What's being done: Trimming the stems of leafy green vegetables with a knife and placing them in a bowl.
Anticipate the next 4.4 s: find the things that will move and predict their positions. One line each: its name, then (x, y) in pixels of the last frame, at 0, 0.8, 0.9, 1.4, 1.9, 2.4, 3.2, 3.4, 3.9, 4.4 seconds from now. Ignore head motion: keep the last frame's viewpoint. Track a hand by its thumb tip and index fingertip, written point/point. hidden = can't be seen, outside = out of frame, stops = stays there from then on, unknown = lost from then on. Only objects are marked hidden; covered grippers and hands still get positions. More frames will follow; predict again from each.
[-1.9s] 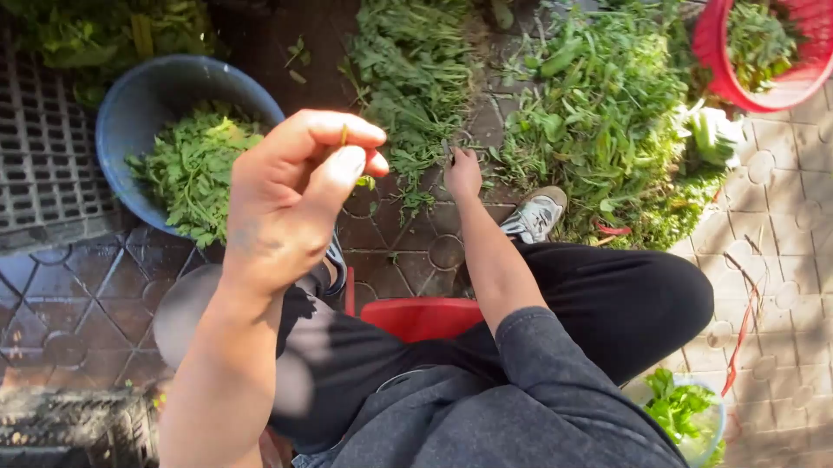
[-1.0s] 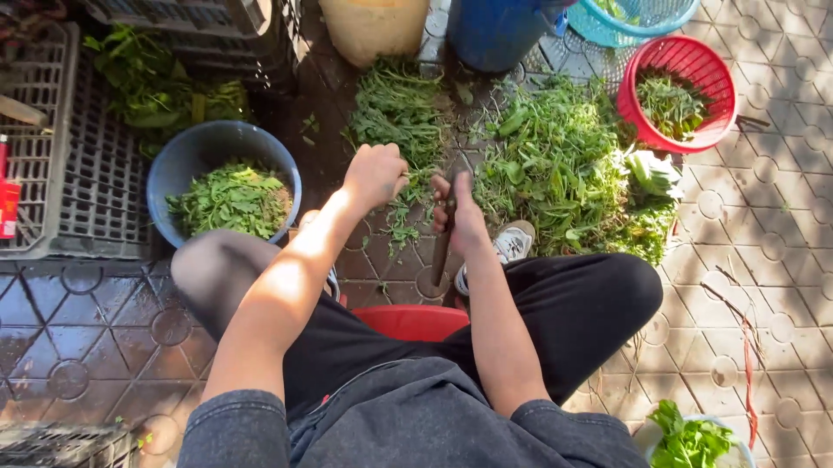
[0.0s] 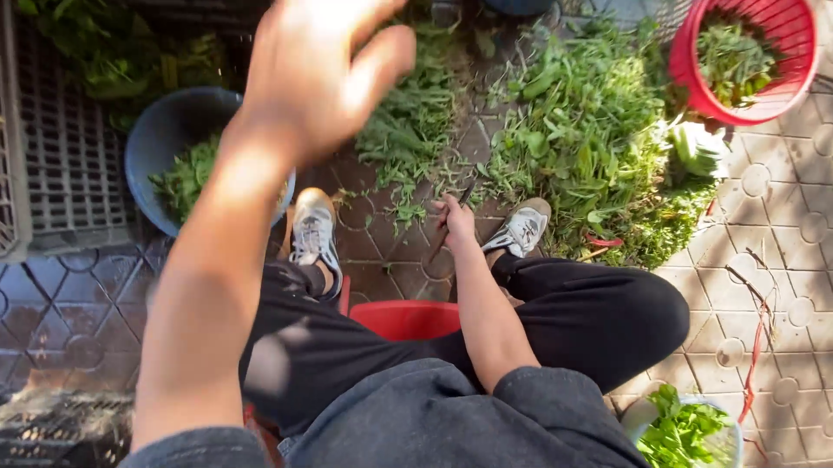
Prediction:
knife with a brown handle: (454, 216) (440, 184) (448, 185) (458, 206) (472, 213) (441, 143) (479, 198) (519, 199) (474, 205) (440, 149)
bunch of broad-leaved greens: hidden (408, 175) (405, 175) (430, 170) (396, 176) (307, 103) (412, 165) (369, 154) hidden hidden
right hand: (447, 193)/(442, 194) (414, 181)/(422, 177) (421, 183)/(428, 174) (469, 167)/(447, 166) (482, 170)/(478, 178) (435, 149)/(440, 150) (460, 180)/(463, 167) (529, 165)/(535, 165) (473, 183)/(478, 180) (435, 155)/(443, 150)

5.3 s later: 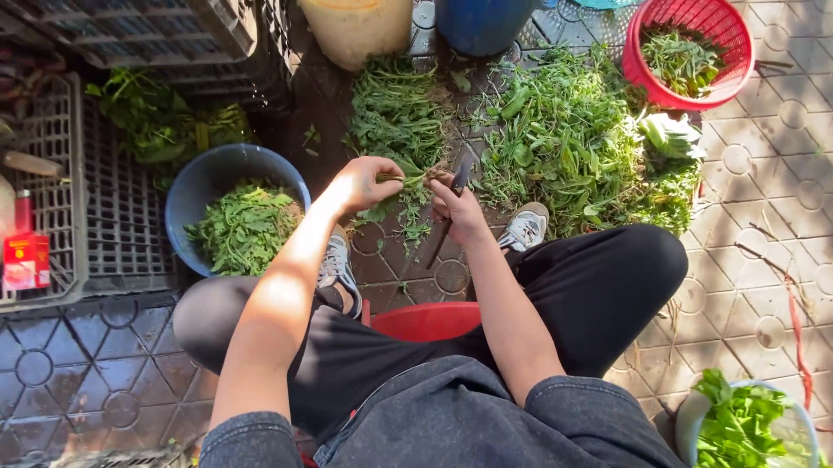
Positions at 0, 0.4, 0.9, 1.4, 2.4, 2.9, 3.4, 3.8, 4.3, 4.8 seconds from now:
knife with a brown handle: (450, 208) (444, 201) (435, 208) (450, 206) (449, 212) (455, 220) (457, 233) (452, 202) (432, 172) (466, 189)
bunch of broad-leaved greens: (404, 181) (398, 188) (396, 175) (404, 177) (406, 182) (348, 59) hidden hidden hidden hidden
bunch of leafy green stalks: hidden hidden hidden hidden hidden hidden hidden (376, 137) (362, 141) (395, 161)
left hand: (401, 187)/(404, 182) (416, 198)/(413, 192) (400, 183)/(399, 175) (399, 187)/(399, 180) (400, 188)/(404, 185) (370, 53)/(356, 48) (379, 62)/(386, 52) (335, 191)/(332, 168) (349, 177)/(336, 167) (408, 173)/(406, 169)
right hand: (428, 184)/(430, 177) (429, 173)/(429, 173) (442, 162)/(417, 173) (464, 162)/(449, 168) (466, 159)/(444, 155) (470, 186)/(462, 193) (453, 209)/(450, 214) (441, 208)/(439, 202) (424, 180)/(425, 178) (436, 191)/(440, 175)

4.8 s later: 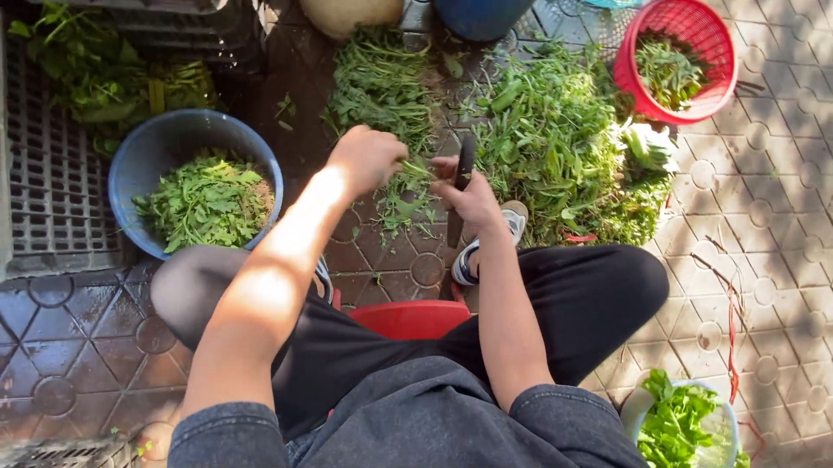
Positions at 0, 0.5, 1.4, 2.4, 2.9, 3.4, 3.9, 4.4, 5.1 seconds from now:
knife with a brown handle: (461, 189) (424, 198) (426, 191) (479, 192) (416, 216) (461, 194) (424, 200) (450, 224) (431, 188)
bunch of leafy green stalks: (410, 174) (396, 186) (417, 173) (427, 160) (284, 96) (387, 166) (403, 182) (352, 70) (273, 63)
left hand: (399, 165)/(397, 160) (380, 162)/(385, 164) (414, 164)/(402, 160) (398, 156)/(406, 164) (297, 90)/(315, 84) (398, 182)/(399, 161) (389, 180)/(388, 178) (383, 150)/(383, 152) (378, 151)/(380, 145)
right hand: (429, 188)/(435, 170) (434, 170)/(408, 162) (431, 167)/(425, 147) (517, 160)/(495, 177) (411, 218)/(414, 219) (437, 185)/(437, 183) (428, 166)/(411, 158) (460, 193)/(455, 199) (414, 167)/(413, 179)

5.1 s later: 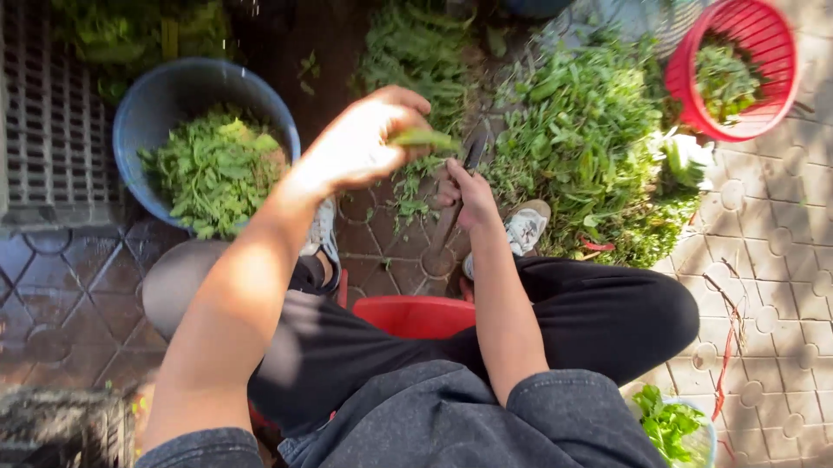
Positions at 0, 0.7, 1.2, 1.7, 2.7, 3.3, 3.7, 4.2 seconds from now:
knife with a brown handle: (463, 186) (463, 191) (475, 188) (454, 198) (468, 180) (461, 189) (439, 199) hidden
bunch of leafy green stalks: (414, 138) (418, 151) (429, 28) hidden hidden hidden hidden hidden
bunch of thick-stemmed greens: hidden hidden hidden hidden (418, 163) (432, 159) (424, 154) (383, 112)
left hand: (424, 152)/(426, 144) (441, 147)/(441, 146) (443, 40)/(437, 32) outside (402, 144)/(396, 126) (433, 158)/(434, 164) (419, 172)/(415, 175) (384, 114)/(387, 117)
right hand: (449, 161)/(446, 174) (489, 162)/(475, 128) (513, 159)/(494, 161) (468, 172)/(466, 173) (447, 167)/(446, 169) (476, 157)/(446, 154) (446, 153)/(443, 160) (413, 177)/(414, 179)

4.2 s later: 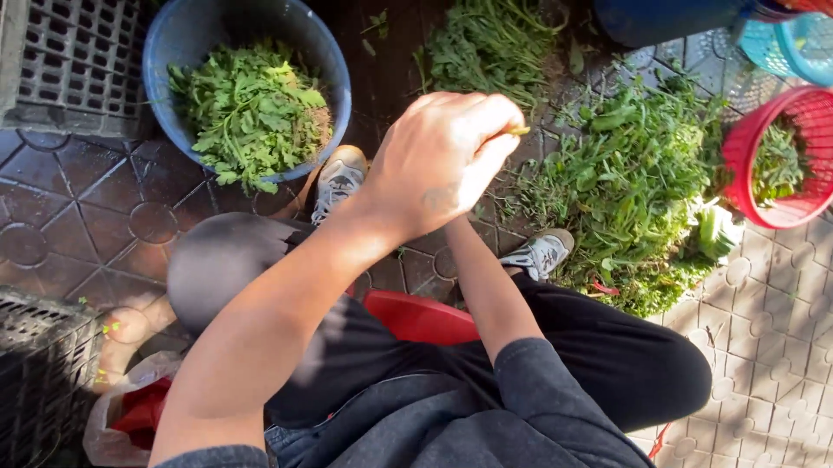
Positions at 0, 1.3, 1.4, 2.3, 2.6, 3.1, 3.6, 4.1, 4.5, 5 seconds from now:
knife with a brown handle: hidden (497, 211) (513, 209) (525, 196) (549, 228) (508, 232) (497, 226) (468, 162) (517, 177) (548, 227)
bunch of thick-stemmed greens: (510, 131) (482, 179) (502, 166) (493, 123) (508, 177) (472, 195) (474, 173) (484, 88) (496, 88) (491, 140)
left hand: (513, 135)/(511, 138) (491, 200)/(488, 194) (511, 190)/(515, 183) (506, 145)/(508, 127) (493, 185)/(497, 167) (468, 197)/(460, 201) (470, 189)/(462, 179) (486, 128)/(481, 106) (512, 128)/(518, 68) (486, 158)/(493, 139)
right hand: (457, 169)/(457, 171) (550, 159)/(528, 149) (566, 174)/(536, 172) (522, 168)/(516, 179) (579, 192)/(548, 195) (531, 189)/(519, 181) (538, 205)/(521, 203) (459, 164)/(466, 165) (501, 163)/(499, 164) (599, 196)/(559, 171)

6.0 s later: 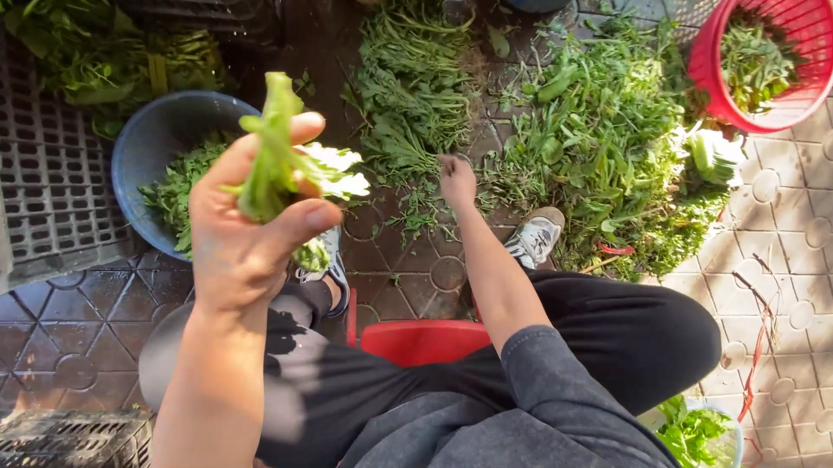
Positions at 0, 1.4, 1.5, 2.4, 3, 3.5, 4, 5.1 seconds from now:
knife with a brown handle: (446, 166) (465, 226) (458, 231) (471, 208) (437, 196) (496, 207) (456, 225) (502, 212)
bunch of thick-stemmed greens: (284, 169) (405, 164) (408, 170) hidden hidden hidden hidden hidden
thin leafy green sprigs: hidden hidden hidden hidden (409, 194) (437, 192) (436, 185) (439, 183)
left hand: (338, 206)/(311, 125) (430, 192)/(410, 175) (432, 199)/(415, 182) unknown
right hand: (448, 161)/(439, 155) (474, 189)/(454, 180) (459, 186)/(455, 163) (468, 181)/(454, 186) (427, 199)/(427, 196) (489, 182)/(475, 177) (458, 181)/(452, 164) (474, 200)/(478, 198)

